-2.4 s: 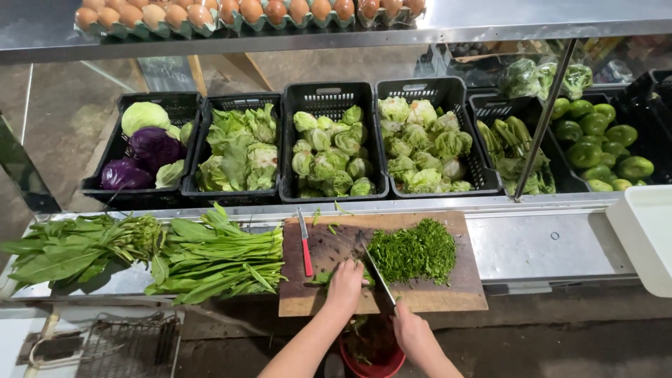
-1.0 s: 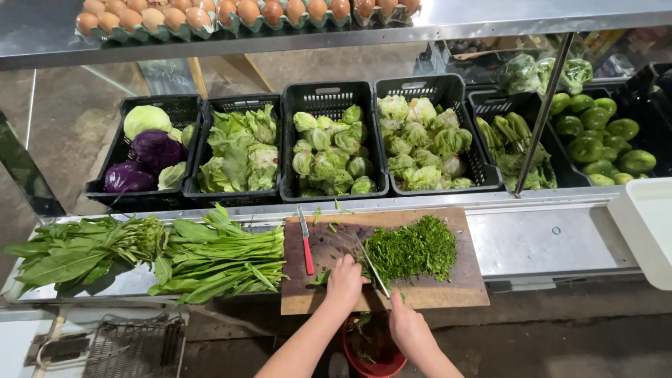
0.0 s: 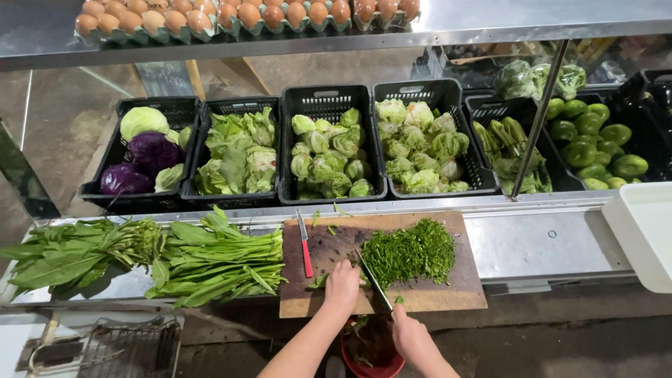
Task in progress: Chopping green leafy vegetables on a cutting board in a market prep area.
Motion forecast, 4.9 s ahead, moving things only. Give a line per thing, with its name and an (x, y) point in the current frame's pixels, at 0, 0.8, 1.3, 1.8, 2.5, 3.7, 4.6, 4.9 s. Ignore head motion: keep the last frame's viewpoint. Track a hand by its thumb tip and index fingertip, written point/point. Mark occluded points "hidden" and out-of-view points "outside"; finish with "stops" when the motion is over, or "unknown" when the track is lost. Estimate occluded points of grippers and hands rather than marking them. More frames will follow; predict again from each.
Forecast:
large white-handled knife: (385, 299) (373, 288) (384, 296) (372, 295) (385, 295) (372, 288) stops
right hand: (395, 322)/(397, 310) (385, 308)/(383, 297) (392, 317)/(395, 308) (388, 321)/(384, 308) (394, 315)/(397, 308) (383, 307)/(381, 298) (386, 318)/(385, 310) (386, 313)/(385, 299)

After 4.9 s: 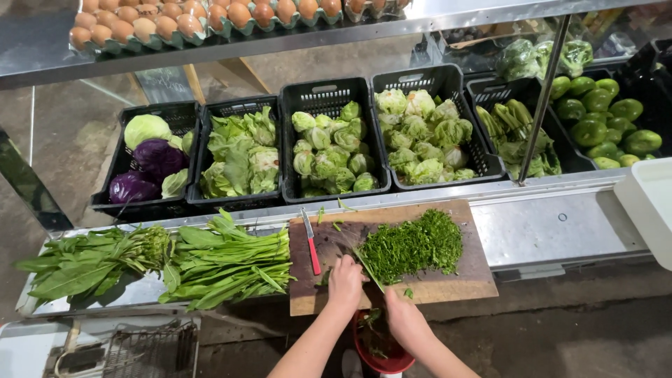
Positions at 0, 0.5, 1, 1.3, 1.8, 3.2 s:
large white-handled knife: (380, 286) (411, 273) (459, 260) (461, 270) stops
small bunch of green leaves: (345, 275) (354, 275) (348, 272) (360, 267) (369, 281) (371, 263)
left hand: (364, 277)/(360, 275) (371, 288)/(349, 256) (358, 279)/(344, 263) (367, 274)/(355, 257) (373, 264)/(380, 263) (380, 259)/(381, 264)
right hand: (393, 307)/(392, 293) (416, 293)/(428, 286) (457, 275)/(476, 263) (413, 274)/(415, 262) (386, 264)/(387, 257) (382, 260)/(386, 249)

